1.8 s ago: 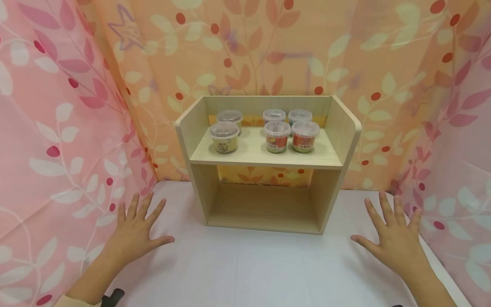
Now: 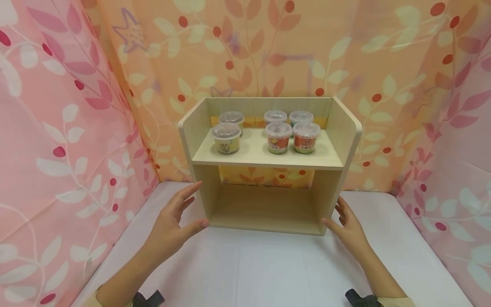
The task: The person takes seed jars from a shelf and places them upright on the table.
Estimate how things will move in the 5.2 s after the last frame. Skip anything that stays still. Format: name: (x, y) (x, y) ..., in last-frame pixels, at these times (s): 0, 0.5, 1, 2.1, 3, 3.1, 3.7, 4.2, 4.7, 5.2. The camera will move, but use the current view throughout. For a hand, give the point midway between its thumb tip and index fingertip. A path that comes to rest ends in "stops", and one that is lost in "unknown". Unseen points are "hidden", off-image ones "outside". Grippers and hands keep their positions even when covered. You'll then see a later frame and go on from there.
seed jar with red label: (278, 138) (278, 138) (278, 138) (278, 138) (276, 142) (275, 143) (268, 165) (263, 184) (265, 209) (266, 221)
left hand: (203, 205) (225, 183) (259, 148) (276, 125) (278, 132) (277, 132) (267, 156) (261, 182) (266, 206) (268, 218)
right hand: (331, 207) (322, 211) (320, 214) (319, 219) stops

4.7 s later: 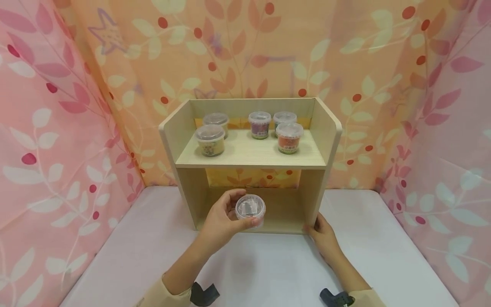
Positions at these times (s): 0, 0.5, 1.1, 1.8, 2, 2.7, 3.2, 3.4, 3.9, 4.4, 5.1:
seed jar with red label: (250, 211) (252, 222) (252, 229) (254, 233) stops
left hand: (251, 208) (254, 220) (254, 227) (256, 231) (256, 231) (255, 217) (265, 167) (267, 122) (266, 99) (259, 116) (258, 115)

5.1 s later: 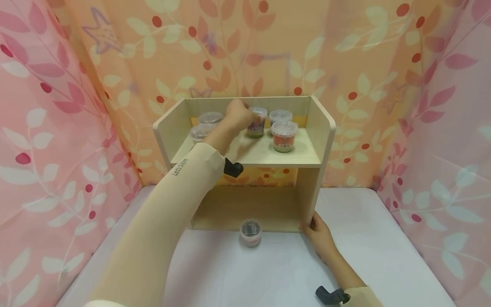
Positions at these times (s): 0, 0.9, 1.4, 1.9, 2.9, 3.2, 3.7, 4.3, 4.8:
seed jar with purple label: (256, 122) (250, 125) (249, 169) (244, 206) (248, 252) (249, 255) stops
left hand: (254, 113) (248, 115) (246, 162) (241, 204) (249, 252) (250, 255) (249, 257) (249, 257) (246, 243)

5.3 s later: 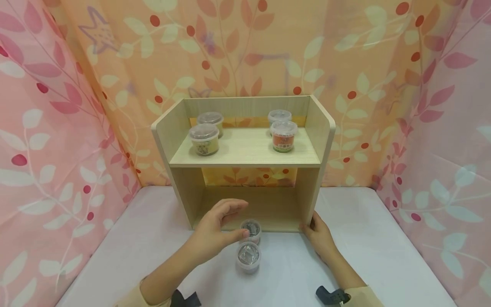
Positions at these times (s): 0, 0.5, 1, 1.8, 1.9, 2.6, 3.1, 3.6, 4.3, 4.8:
seed jar with orange-red label: (283, 136) (283, 136) (283, 136) (283, 136) (283, 136) (283, 136) (282, 125) (285, 137) (289, 200) (287, 215)
left hand: (248, 221) (256, 180) (272, 126) (279, 125) (280, 126) (281, 126) (280, 114) (281, 125) (285, 193) (284, 209)

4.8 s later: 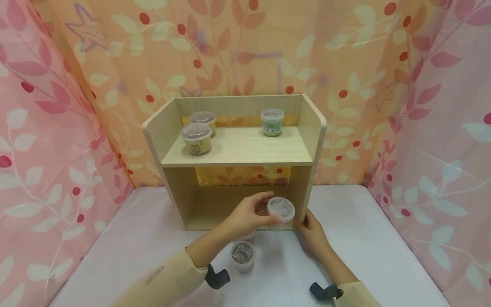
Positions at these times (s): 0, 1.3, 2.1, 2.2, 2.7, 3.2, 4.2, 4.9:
seed jar with orange-red label: (280, 213) (283, 231) stops
left hand: (277, 207) (284, 231) (279, 226) (278, 223) (278, 199) (280, 145) (265, 108) (274, 114)

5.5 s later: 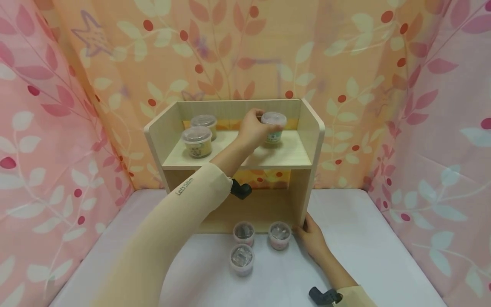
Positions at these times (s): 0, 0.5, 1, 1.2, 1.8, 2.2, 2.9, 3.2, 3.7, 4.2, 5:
seed jar with green label: (273, 127) (276, 140) (274, 177) (276, 187) (274, 220) (273, 232) (275, 242) (277, 249) (281, 260) stops
left hand: (273, 118) (277, 131) (275, 171) (276, 184) (275, 219) (273, 231) (278, 243) (281, 247) (286, 260) stops

